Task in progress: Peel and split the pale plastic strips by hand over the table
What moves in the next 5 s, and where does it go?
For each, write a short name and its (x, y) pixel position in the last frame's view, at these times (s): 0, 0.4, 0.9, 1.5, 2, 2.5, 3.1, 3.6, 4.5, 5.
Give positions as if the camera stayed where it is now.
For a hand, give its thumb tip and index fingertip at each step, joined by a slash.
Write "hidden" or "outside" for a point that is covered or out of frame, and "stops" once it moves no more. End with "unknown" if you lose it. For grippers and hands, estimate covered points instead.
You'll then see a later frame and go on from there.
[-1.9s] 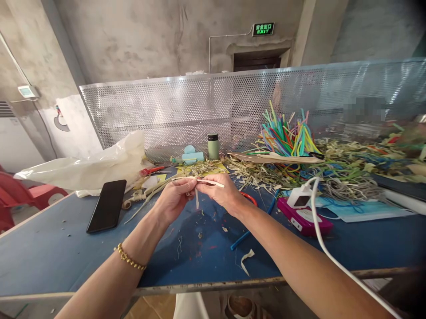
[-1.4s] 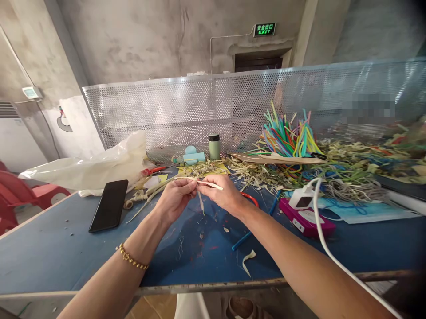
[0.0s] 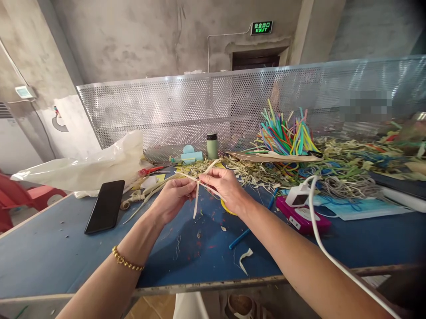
left hand: (201, 183)/(199, 192) (200, 184)/(199, 189) (201, 186)/(199, 186) (199, 181)/(197, 184) (198, 185)/(198, 187) (198, 181)/(197, 181) (199, 184)/(197, 188) (197, 182)/(192, 191) (197, 184)/(197, 188) (200, 182)/(201, 186)
right hand: (198, 176)/(204, 181) (203, 172)/(207, 179) (202, 182)/(203, 186) (203, 182)/(201, 186) (203, 183)/(200, 186) (202, 176)/(201, 183) (201, 183)/(198, 185) (202, 185)/(200, 189) (200, 176)/(200, 176) (197, 175)/(202, 182)

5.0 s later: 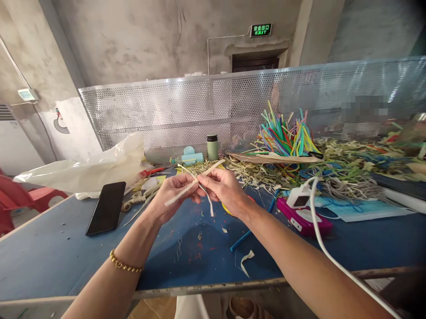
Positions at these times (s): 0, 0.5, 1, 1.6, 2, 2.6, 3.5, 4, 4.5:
pale plastic strips: (198, 181) (198, 177) (196, 177) (200, 180) (201, 182) (202, 183) (200, 188) (203, 193) (196, 187)
left hand: (201, 183)/(202, 187) (198, 179)/(196, 184) (195, 178)/(198, 183) (201, 184)/(204, 189) (203, 186)/(206, 191) (206, 191)/(208, 193) (202, 188)/(206, 191) (208, 193)/(204, 198) (201, 188)/(201, 192)
right hand: (198, 176)/(203, 184) (199, 176)/(209, 195) (206, 169)/(206, 173) (200, 178)/(202, 182) (199, 177)/(202, 179) (202, 175)/(204, 178) (197, 182)/(202, 184) (202, 183)/(204, 184) (201, 184)/(199, 187)

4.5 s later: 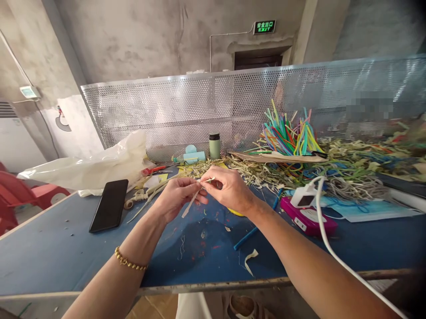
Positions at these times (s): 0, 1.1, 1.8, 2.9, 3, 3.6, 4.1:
pale plastic strips: (200, 186) (197, 184) (189, 189) (199, 185) (199, 185) (198, 184) (197, 181)
left hand: (205, 186)/(205, 190) (202, 183)/(200, 185) (196, 182)/(191, 182) (198, 185)/(194, 184) (200, 184)/(195, 184) (200, 182)/(195, 183) (198, 178)/(193, 182)
right hand: (204, 183)/(203, 186) (210, 181)/(196, 187) (196, 192)/(192, 196) (204, 181)/(204, 183) (205, 181)/(205, 183) (206, 180)/(207, 185) (212, 175)/(212, 183)

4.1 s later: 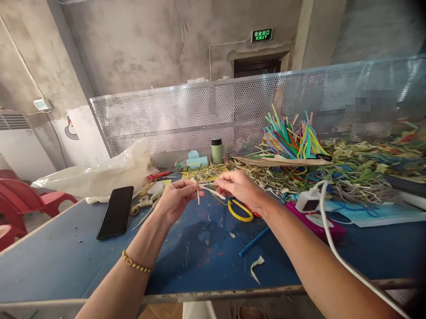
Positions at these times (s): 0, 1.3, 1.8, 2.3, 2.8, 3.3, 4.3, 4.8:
left hand: (201, 184)/(196, 187) (211, 196)/(208, 192) (209, 198)/(207, 187) (212, 195)/(210, 197) (204, 186)/(202, 195) (201, 186)/(200, 192) (210, 191)/(207, 200) (208, 191)/(206, 200)
right hand: (215, 181)/(215, 188) (206, 190)/(209, 192) (202, 192)/(207, 197) (206, 189)/(211, 195) (209, 187)/(211, 190) (214, 180)/(211, 178) (212, 182)/(211, 186) (212, 185)/(211, 191)

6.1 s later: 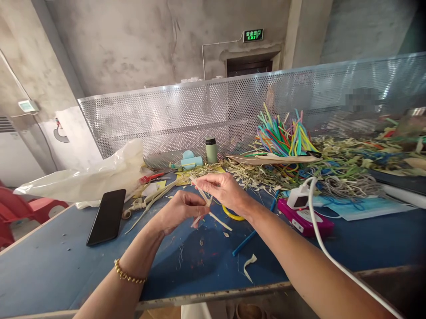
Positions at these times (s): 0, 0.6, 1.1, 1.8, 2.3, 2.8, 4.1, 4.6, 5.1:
pale plastic strips: (208, 205) (198, 191) (200, 196) (193, 182) (190, 184) (191, 184) (202, 210) (207, 204) (204, 199)
left hand: (211, 211)/(203, 222) (203, 193)/(200, 202) (208, 201)/(200, 215) (198, 185)/(197, 190) (193, 181)/(193, 186) (193, 182)/(190, 188) (210, 206)/(204, 215) (210, 204)/(204, 216) (207, 194)/(209, 206)
right hand: (197, 184)/(193, 187) (205, 183)/(206, 189) (201, 192)/(200, 197) (196, 192)/(200, 202) (199, 197)/(202, 205) (203, 203)/(207, 210) (197, 195)/(199, 200) (197, 188)/(197, 191) (206, 175)/(207, 180)

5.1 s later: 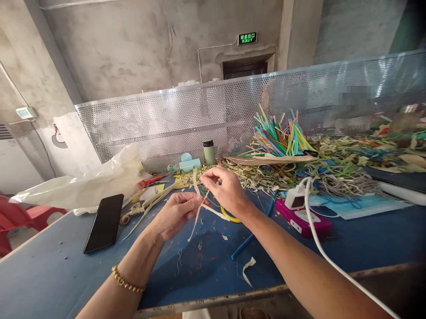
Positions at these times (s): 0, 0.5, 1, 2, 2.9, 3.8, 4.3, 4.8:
pale plastic strips: (201, 202) (197, 197) (199, 199) (196, 195) (192, 194) (195, 194) (192, 188) (191, 190)
left hand: (204, 197)/(206, 209) (200, 191)/(195, 208) (201, 195)/(200, 210) (198, 191)/(195, 198) (195, 189)/(189, 200) (198, 195)/(197, 201) (194, 188)/(192, 199) (191, 184)/(189, 196)
right hand: (203, 178)/(204, 182) (197, 190)/(208, 201) (197, 185)/(204, 194) (199, 195)/(201, 199) (197, 193)/(200, 198) (196, 192)/(201, 191) (194, 192)/(199, 197) (191, 195)/(194, 203)

